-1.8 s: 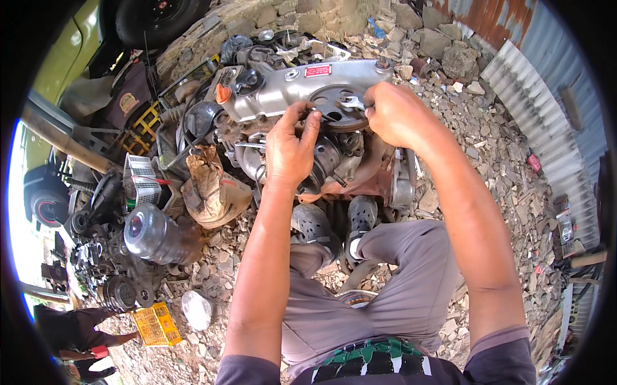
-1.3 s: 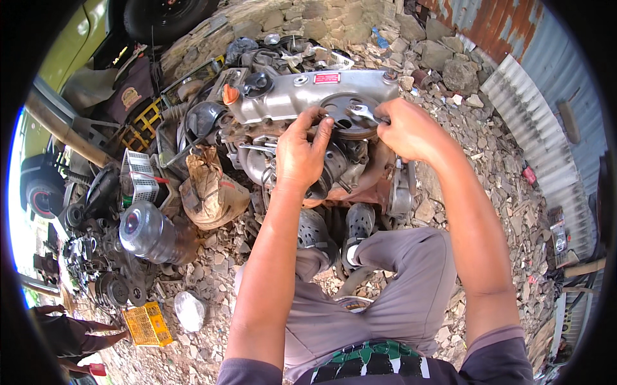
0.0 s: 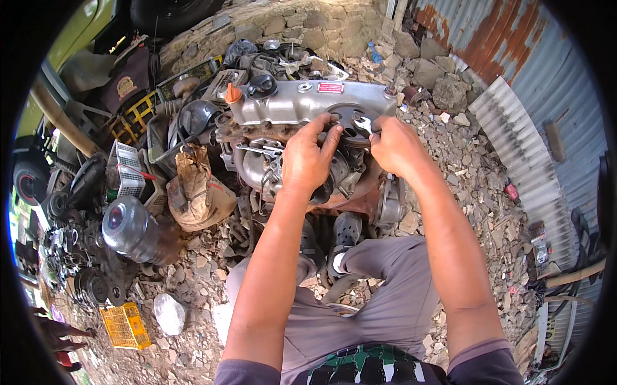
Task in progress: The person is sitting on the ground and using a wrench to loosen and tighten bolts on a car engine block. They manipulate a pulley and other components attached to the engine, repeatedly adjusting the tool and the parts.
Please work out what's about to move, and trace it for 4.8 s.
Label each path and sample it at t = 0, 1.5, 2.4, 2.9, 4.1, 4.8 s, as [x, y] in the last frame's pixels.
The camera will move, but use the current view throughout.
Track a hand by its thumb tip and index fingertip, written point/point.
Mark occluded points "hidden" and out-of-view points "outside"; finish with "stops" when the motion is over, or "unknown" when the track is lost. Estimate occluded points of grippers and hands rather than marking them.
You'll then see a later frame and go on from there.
silver open-end wrench: [369, 128] [382, 108] [376, 69] [362, 94] [351, 126] [355, 132]
left hand: [340, 129]/[330, 119] [344, 135]/[339, 131] [317, 138]/[319, 127] [316, 147]/[316, 122] [321, 144]/[315, 123] [335, 150]/[340, 128]
right hand: [377, 136]/[378, 129] [373, 117]/[373, 118] [366, 88]/[368, 81] [354, 97]/[354, 86] [357, 129]/[359, 120] [357, 141]/[359, 130]

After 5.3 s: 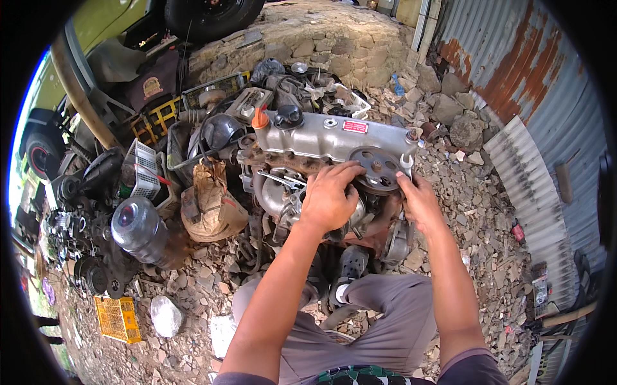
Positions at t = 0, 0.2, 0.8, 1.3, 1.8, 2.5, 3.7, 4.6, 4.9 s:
silver open-end wrench: [408, 171] [409, 159] [404, 147] [406, 146] [407, 142] [408, 143] [414, 136] [414, 129] [409, 139]
power steering pump with rusty pulley: [362, 191] [364, 193] [364, 191] [366, 189] [368, 188] [371, 187] [383, 178] [385, 174] [381, 184]
left hand: [352, 189]/[361, 171] [355, 191]/[365, 175] [339, 181]/[343, 159] [350, 198]/[334, 169] [355, 228]/[342, 194] [355, 226]/[343, 195] [359, 229]/[345, 190] [359, 230]/[344, 193] [356, 232]/[342, 192]
right hand: [400, 174]/[398, 181] [402, 162]/[402, 168] [398, 158]/[398, 155] [396, 150]/[395, 151] [394, 148]/[393, 150] [396, 148]/[393, 150] [401, 141]/[403, 146] [402, 141]/[405, 143] [400, 140]/[399, 148]

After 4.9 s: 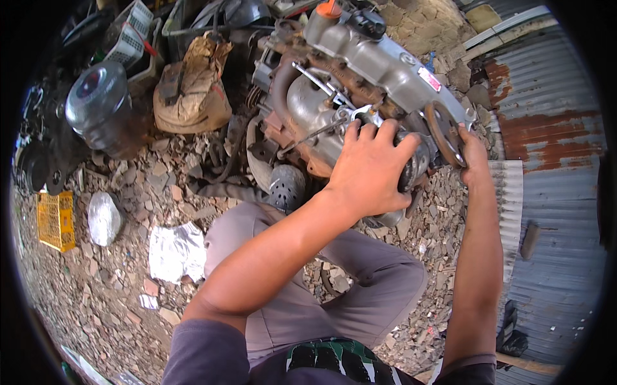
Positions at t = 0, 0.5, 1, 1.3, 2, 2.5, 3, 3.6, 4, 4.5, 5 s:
silver open-end wrench: [469, 125] [468, 159] [465, 148] [463, 153] [478, 155] [480, 194] [473, 228] [458, 228] [467, 254] [463, 257] [447, 194]
metal-handled wire brush: [313, 79] [313, 79] [313, 79] [313, 79] [313, 79] [313, 79] [313, 79] [313, 79] [326, 87] [344, 80] [285, 59]
left hand: [401, 190]/[411, 140] [399, 189]/[410, 138] [396, 190]/[408, 137] [399, 190]/[409, 137] [395, 191]/[404, 136] [398, 192]/[412, 137] [411, 196]/[417, 134] [307, 89]/[303, 79] [328, 92]/[316, 83] [339, 60]/[329, 63] [267, 49]/[263, 49]
right hand: [462, 121]/[453, 125] [470, 163]/[468, 155] [466, 157]/[468, 150] [463, 161]/[463, 156] [474, 172]/[476, 158] [473, 208]/[478, 188] [468, 241]/[471, 226] [455, 240]/[457, 228] [464, 264]/[467, 255] [459, 266]/[464, 256] [447, 211]/[451, 187]

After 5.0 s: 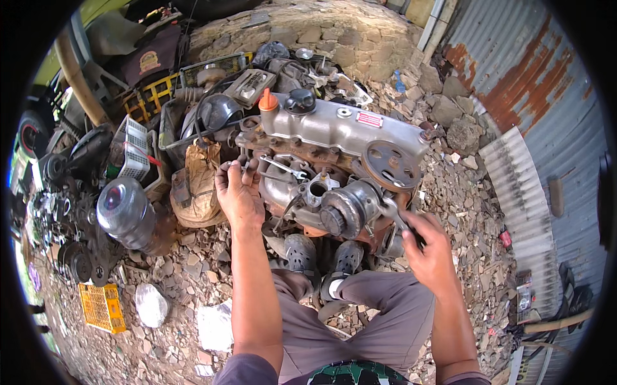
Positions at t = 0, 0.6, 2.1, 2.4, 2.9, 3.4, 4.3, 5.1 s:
silver open-end wrench: [398, 219] [308, 163] [306, 168] stops
metal-handled wire brush: [246, 166] [234, 165] [422, 231] [415, 229] [420, 226] [409, 225] [413, 220] [413, 221]
left hand: [232, 163]/[230, 162] [210, 168]/[211, 166] [365, 228]/[353, 184] [364, 231]/[351, 186] [359, 230]/[349, 188] [361, 230]/[349, 187] stops
right hand: [407, 232]/[404, 211] [323, 161]/[315, 154] [429, 225]/[422, 219] [418, 222]/[412, 217] [414, 220]/[416, 213] [403, 220]/[402, 208] [410, 211]/[405, 201] [410, 212]/[407, 199]

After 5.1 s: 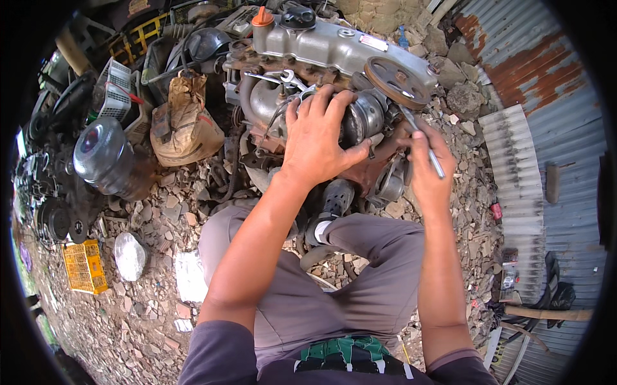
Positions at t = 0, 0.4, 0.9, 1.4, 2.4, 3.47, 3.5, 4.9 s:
power steering pump with rusty pulley: [380, 101] [381, 101] [377, 103] [379, 101] [362, 103] [359, 105] [359, 104] [371, 108]
metal-handled wire brush: [422, 141] [414, 147] [421, 151] [417, 147] [405, 177] [409, 171] [408, 170] [400, 168]
left hand: [362, 145]/[348, 94] [360, 145]/[349, 95] [360, 146]/[348, 96] [357, 143]/[344, 93] [351, 142]/[315, 89] [354, 134]/[315, 83] [354, 134]/[316, 83] [355, 138]/[335, 92]
right hand: [418, 132]/[413, 120] [410, 146]/[409, 129] [415, 149]/[415, 137] [412, 145]/[408, 130] [400, 172]/[400, 166] [406, 167]/[402, 159] [406, 167]/[401, 158] [412, 169]/[400, 159]

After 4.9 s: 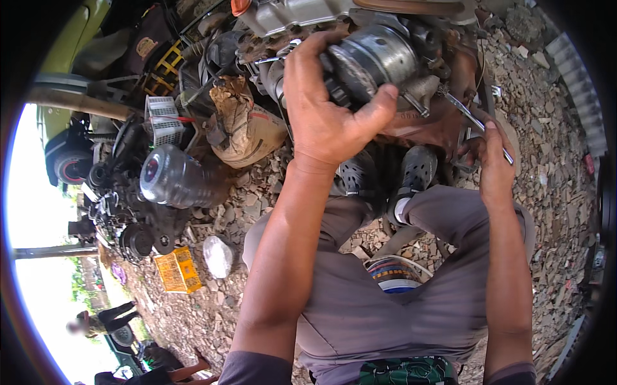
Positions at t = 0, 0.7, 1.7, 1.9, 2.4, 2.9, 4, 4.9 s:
power steering pump with rusty pulley: [393, 44] [392, 31] [389, 35] [387, 32] [390, 33] [392, 31] [395, 36] [394, 37]
metal-handled wire brush: [476, 122] [484, 71] [497, 77] [488, 55] [508, 87] [493, 60] [471, 144] [483, 121]
left hand: [387, 95]/[335, 42] [399, 98]/[346, 42] [402, 95]/[348, 39] [402, 91]/[345, 35] [403, 94]/[349, 37] [402, 94]/[348, 37] [392, 98]/[340, 44] [392, 99]/[341, 45]
right hand: [491, 123]/[473, 110] [496, 66]/[474, 53] [508, 71]/[482, 58] [487, 47]/[466, 32] [512, 88]/[498, 68] [504, 56]/[477, 45] [468, 141]/[459, 120] [477, 132]/[476, 103]

